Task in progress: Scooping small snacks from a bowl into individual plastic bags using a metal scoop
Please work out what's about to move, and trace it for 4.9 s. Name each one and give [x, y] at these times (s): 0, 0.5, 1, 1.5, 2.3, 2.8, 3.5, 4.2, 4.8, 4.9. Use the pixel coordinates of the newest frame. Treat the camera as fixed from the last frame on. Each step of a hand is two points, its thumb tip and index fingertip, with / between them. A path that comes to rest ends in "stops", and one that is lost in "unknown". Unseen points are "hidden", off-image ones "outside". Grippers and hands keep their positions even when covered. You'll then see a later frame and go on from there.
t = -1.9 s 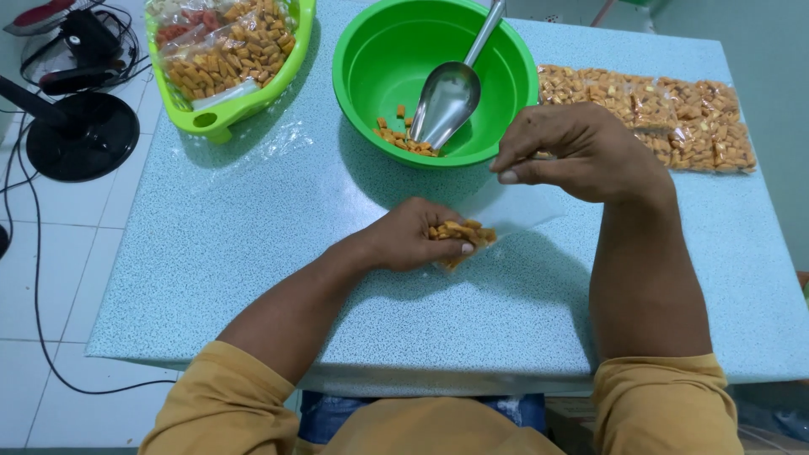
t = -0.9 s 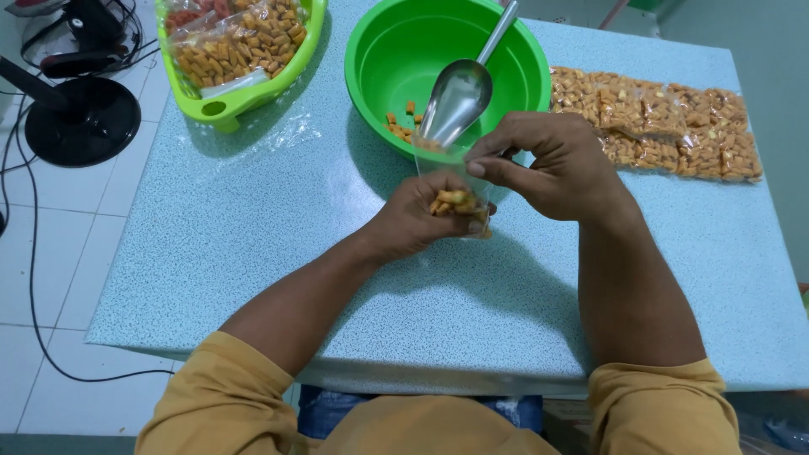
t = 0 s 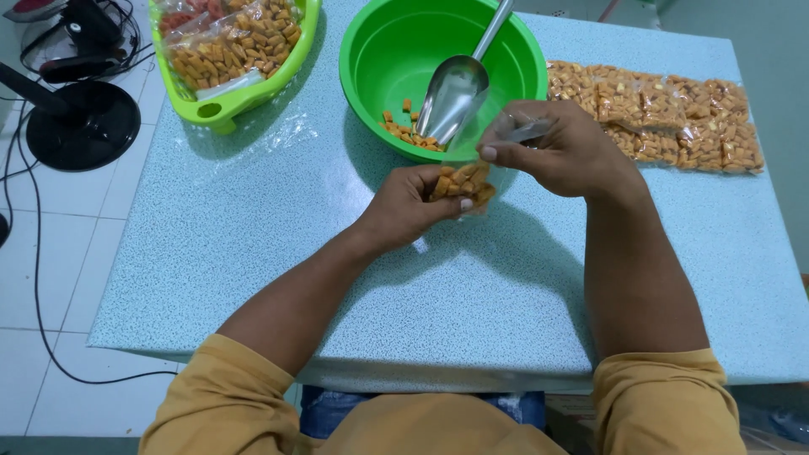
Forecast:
small filled snack bag: [464, 183] [472, 190] [492, 207] [510, 226] [490, 275] [490, 272] [485, 274] [473, 251] [499, 253] [505, 246]
left hand: [473, 204]/[476, 179] [476, 203]/[482, 177] [483, 217]/[491, 188] [491, 203]/[501, 191] [464, 254]/[471, 259] [464, 255]/[462, 258] [455, 260]/[454, 236] [452, 210]/[493, 233] [508, 266]/[507, 243] [504, 262]/[501, 237]
right hand: [488, 150]/[480, 146] [492, 160]/[480, 157] [513, 174]/[504, 170] [528, 198]/[519, 195] [515, 258]/[508, 266] [501, 256]/[518, 212] [479, 278]/[486, 245] [469, 285]/[486, 271] [516, 234]/[510, 228] [523, 230]/[515, 224]

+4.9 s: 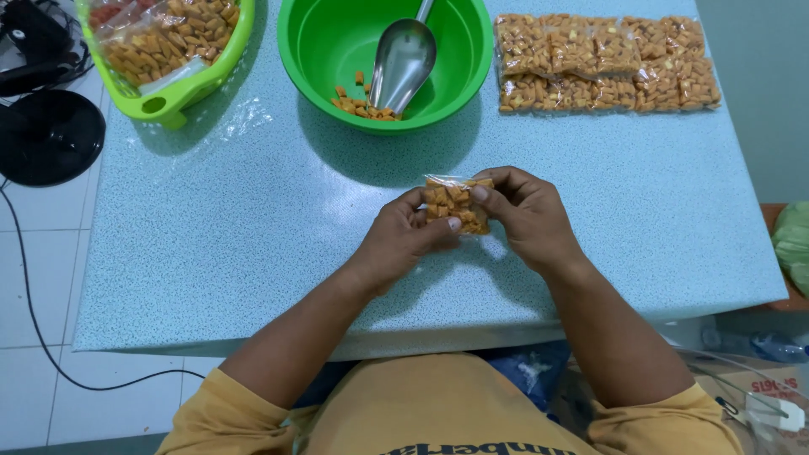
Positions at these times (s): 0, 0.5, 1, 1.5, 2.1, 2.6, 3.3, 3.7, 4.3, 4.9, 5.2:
small filled snack bag: [456, 206] [505, 184] [697, 48] [675, 29] [671, 33] [647, 41] stops
empty clear plastic bag: [224, 130] [224, 130] [224, 130] [224, 130] [224, 130] [224, 130] [224, 130] [228, 128] [281, 149] [405, 206] [411, 201]
left hand: [459, 222]/[457, 199] [460, 226]/[451, 200] [447, 216]/[446, 214] [443, 214]/[443, 210] [446, 215]/[444, 211] [448, 214]/[447, 214] [259, 142]/[261, 112] [226, 136]/[218, 111] [286, 138]/[276, 106] [400, 172]/[410, 161] [413, 190]/[417, 186]
right hand: [475, 189]/[470, 185] [509, 179]/[506, 175] [721, 37]/[717, 48] [672, 23]/[675, 32] [668, 30]/[681, 27] [653, 31]/[673, 7] [604, 60]/[627, 0] [500, 149]/[486, 107] [424, 221]/[392, 168] [420, 163]/[418, 158] [425, 136]/[424, 143]

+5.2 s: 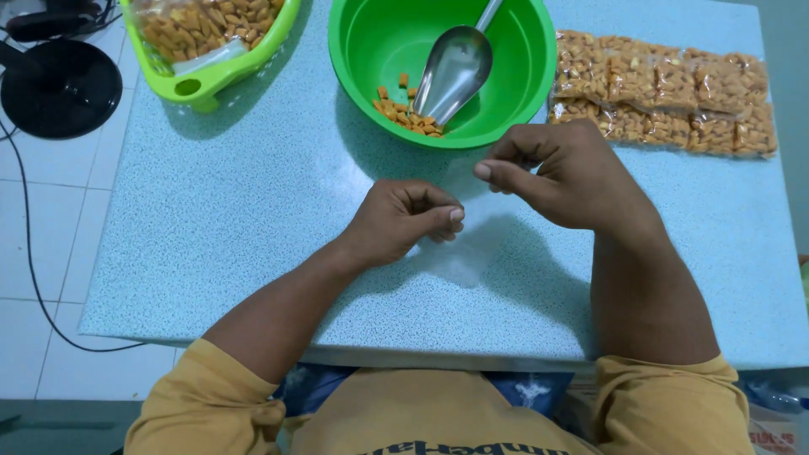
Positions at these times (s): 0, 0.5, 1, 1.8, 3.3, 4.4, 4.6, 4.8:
empty clear plastic bag: [458, 227] [462, 241] [467, 189] [501, 149] [459, 209] [451, 196] [455, 191] [450, 186]
left hand: [460, 215]/[463, 210] [465, 225]/[466, 222] [421, 172]/[422, 186] [447, 197]/[450, 184] [456, 211]/[449, 179] [435, 177]/[433, 193] [455, 209]/[440, 201] [437, 191]/[432, 186]
right hand: [487, 165]/[485, 172] [469, 164]/[466, 163] [531, 99]/[540, 110] [612, 54]/[614, 71] [466, 192]/[472, 209] [458, 208]/[472, 206] [453, 195]/[475, 205] [449, 184]/[459, 202]

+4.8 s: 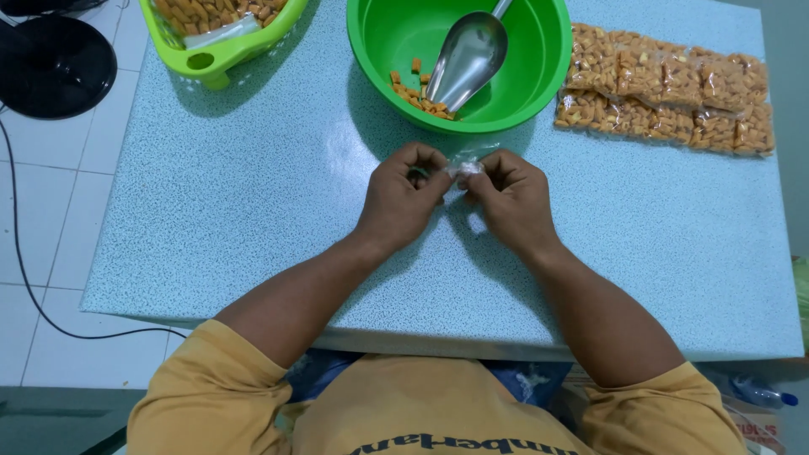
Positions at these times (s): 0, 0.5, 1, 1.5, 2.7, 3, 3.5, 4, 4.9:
empty clear plastic bag: [464, 168] [457, 175] [448, 176] [460, 190] [474, 202] [466, 205] [465, 214] [464, 213] [460, 197]
left hand: [450, 173]/[445, 168] [443, 163]/[449, 152] [427, 166]/[432, 159] [432, 184]/[448, 165] [465, 214]/[470, 213] [465, 211]/[471, 209] [463, 227]/[465, 231] [461, 226]/[464, 233] [467, 208]/[456, 216]
right hand: [462, 166]/[471, 185] [472, 171]/[465, 184] [455, 184]/[471, 166] [484, 177]/[488, 179] [510, 181]/[506, 162] [485, 189]/[478, 184] [485, 196]/[469, 178] [480, 218]/[464, 204] [496, 156]/[495, 113]

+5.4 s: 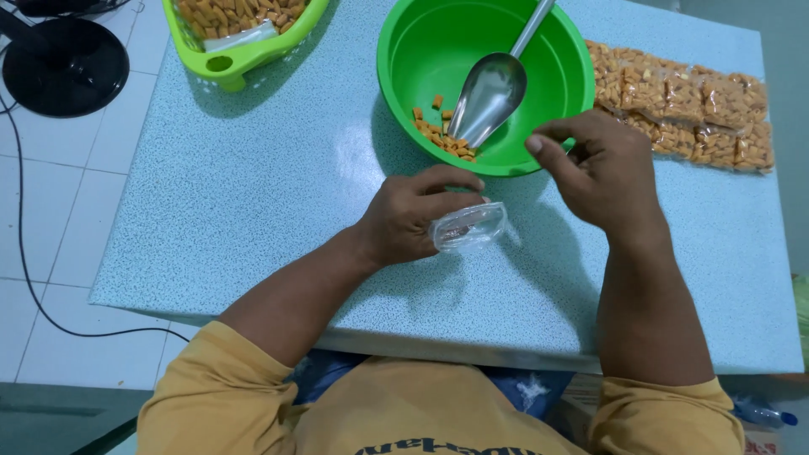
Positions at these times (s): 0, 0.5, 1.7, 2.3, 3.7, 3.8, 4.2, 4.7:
empty clear plastic bag: [469, 226] [475, 220] [496, 226] stops
metal scoop: [492, 91] [491, 100] [491, 68] [472, 80] [476, 95] [471, 70] [479, 86] [475, 84]
green plastic bowl: [485, 77] [487, 84] [513, 87] [519, 88] [520, 92] [523, 92] [514, 92] [516, 89]
left hand: [481, 222]/[490, 206] [475, 225]/[483, 202] [483, 239]/[492, 219] [482, 239]/[490, 220] stops
right hand: [532, 135]/[540, 128] [507, 29]/[531, 65] [525, 9]/[541, 30] [499, 23]/[513, 26] [494, 44]/[509, 35] [497, 24]/[512, 16] [503, 38]/[517, 27] [502, 44]/[514, 31]

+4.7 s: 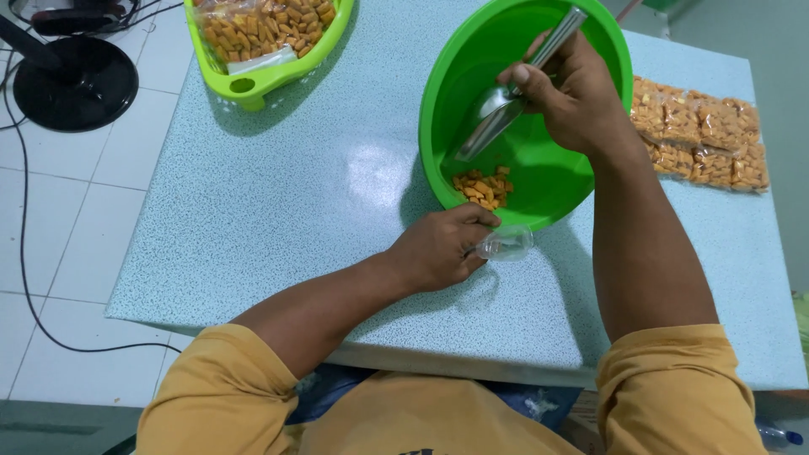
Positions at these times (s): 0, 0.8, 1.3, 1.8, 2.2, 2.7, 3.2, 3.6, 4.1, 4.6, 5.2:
empty clear plastic bag: [504, 244] [500, 237] [501, 239] [502, 241] [498, 242] [503, 254] [513, 247] [513, 260] [513, 271] [515, 273] [497, 240]
metal scoop: [498, 111] [510, 126] [524, 145] [539, 133] [560, 124] [555, 137] [542, 138] [528, 150] [517, 153] [512, 154] [531, 145]
green plastic bowl: [525, 112] [507, 107] [508, 105] [511, 107] [514, 106] [524, 112] [523, 112] [521, 120] [517, 127] [515, 128] [489, 118]
left hand: [487, 257]/[494, 237] [494, 244]/[496, 236] [495, 241]/[497, 236] [492, 244]/[495, 237] [489, 255]/[498, 231] [491, 260]/[498, 239] [499, 255]/[505, 238] [495, 270]/[504, 248] [498, 279]/[505, 257] [497, 280]/[503, 259] [497, 255]/[503, 238]
right hand: [514, 72]/[525, 60] [520, 152]/[534, 136] [533, 162]/[550, 153] [543, 145]/[563, 139] [602, 98]/[603, 99] [596, 98]/[598, 103] [591, 96]/[590, 104] [570, 107]/[568, 116] [564, 109]/[558, 114] [561, 111]/[553, 113] [585, 99]/[571, 115]

